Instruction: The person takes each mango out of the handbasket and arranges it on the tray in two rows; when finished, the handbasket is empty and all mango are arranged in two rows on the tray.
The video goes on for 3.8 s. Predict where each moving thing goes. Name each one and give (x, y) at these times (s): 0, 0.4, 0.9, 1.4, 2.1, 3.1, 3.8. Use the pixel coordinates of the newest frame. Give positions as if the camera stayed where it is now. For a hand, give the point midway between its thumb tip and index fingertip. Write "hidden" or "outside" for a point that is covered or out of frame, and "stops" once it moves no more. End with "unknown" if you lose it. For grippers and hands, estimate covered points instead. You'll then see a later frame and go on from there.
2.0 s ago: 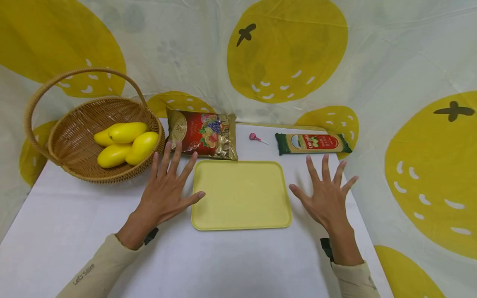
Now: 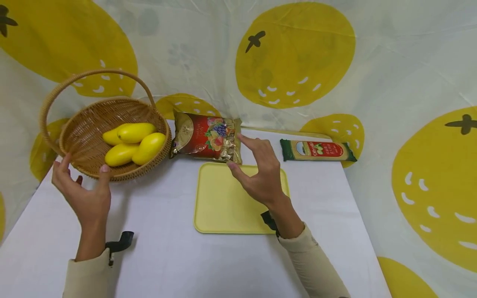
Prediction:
left hand: (89, 160) (93, 162) (99, 166) (100, 170) stops
right hand: (238, 149) (217, 150) (191, 152) (166, 149) (139, 135) (134, 135) (128, 130)

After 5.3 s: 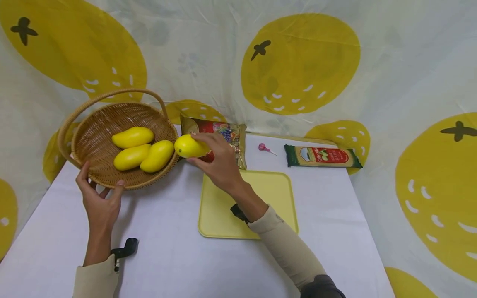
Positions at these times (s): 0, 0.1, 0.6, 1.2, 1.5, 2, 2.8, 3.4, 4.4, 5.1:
yellow mango: (192, 147) (197, 149) (216, 165) (221, 175) (221, 177) (221, 178) (222, 182) (220, 178) (227, 175) (227, 175)
right hand: (193, 148) (198, 151) (216, 167) (220, 175) (221, 177) (220, 180) (224, 182) (222, 179) (182, 159) (154, 152)

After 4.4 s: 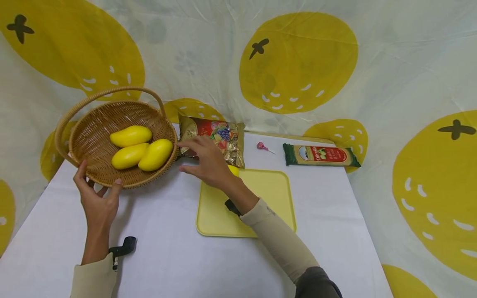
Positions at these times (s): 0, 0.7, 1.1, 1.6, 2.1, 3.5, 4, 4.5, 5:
yellow mango: (156, 155) (156, 155) (152, 157) (151, 159) (144, 156) (170, 141) (187, 149) (210, 155) (233, 159)
right hand: (180, 157) (152, 151) (150, 155) (152, 159) (146, 156) (172, 140) (191, 149) (213, 154) (236, 157)

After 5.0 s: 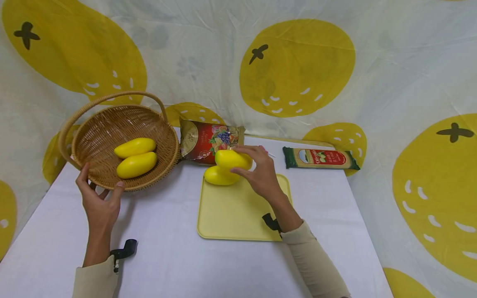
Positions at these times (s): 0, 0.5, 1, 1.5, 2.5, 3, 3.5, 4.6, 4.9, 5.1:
yellow mango: (233, 161) (251, 167) (261, 175) (264, 179) stops
right hand: (237, 160) (254, 166) (264, 173) (267, 176) (261, 159) (233, 144) (199, 140) (137, 159) (131, 162) (129, 162)

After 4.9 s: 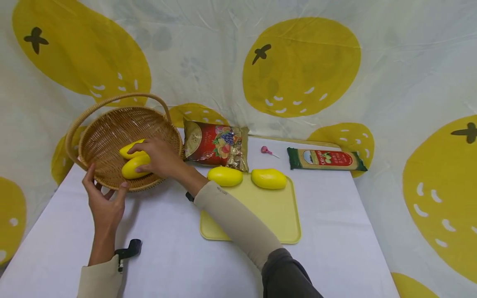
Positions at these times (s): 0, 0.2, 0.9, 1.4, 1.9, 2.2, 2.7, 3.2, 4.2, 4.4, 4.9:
yellow mango: (139, 166) (139, 167) (137, 168) (136, 168) (134, 170) (133, 168) (132, 160) (146, 152) (189, 161) (198, 165) (212, 177)
right hand: (134, 162) (133, 162) (135, 167) (136, 167) (134, 169) (133, 168) (132, 158) (147, 149) (191, 158) (199, 163) (215, 175)

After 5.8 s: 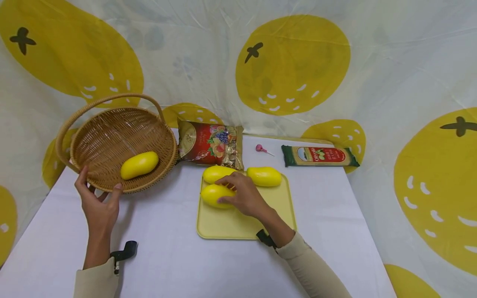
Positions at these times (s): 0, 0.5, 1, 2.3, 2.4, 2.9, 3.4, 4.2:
yellow mango: (218, 195) (219, 199) (219, 196) hidden hidden (229, 196) stops
right hand: (221, 194) (220, 195) (220, 189) (154, 158) (151, 157) (138, 158) (132, 159) (135, 166)

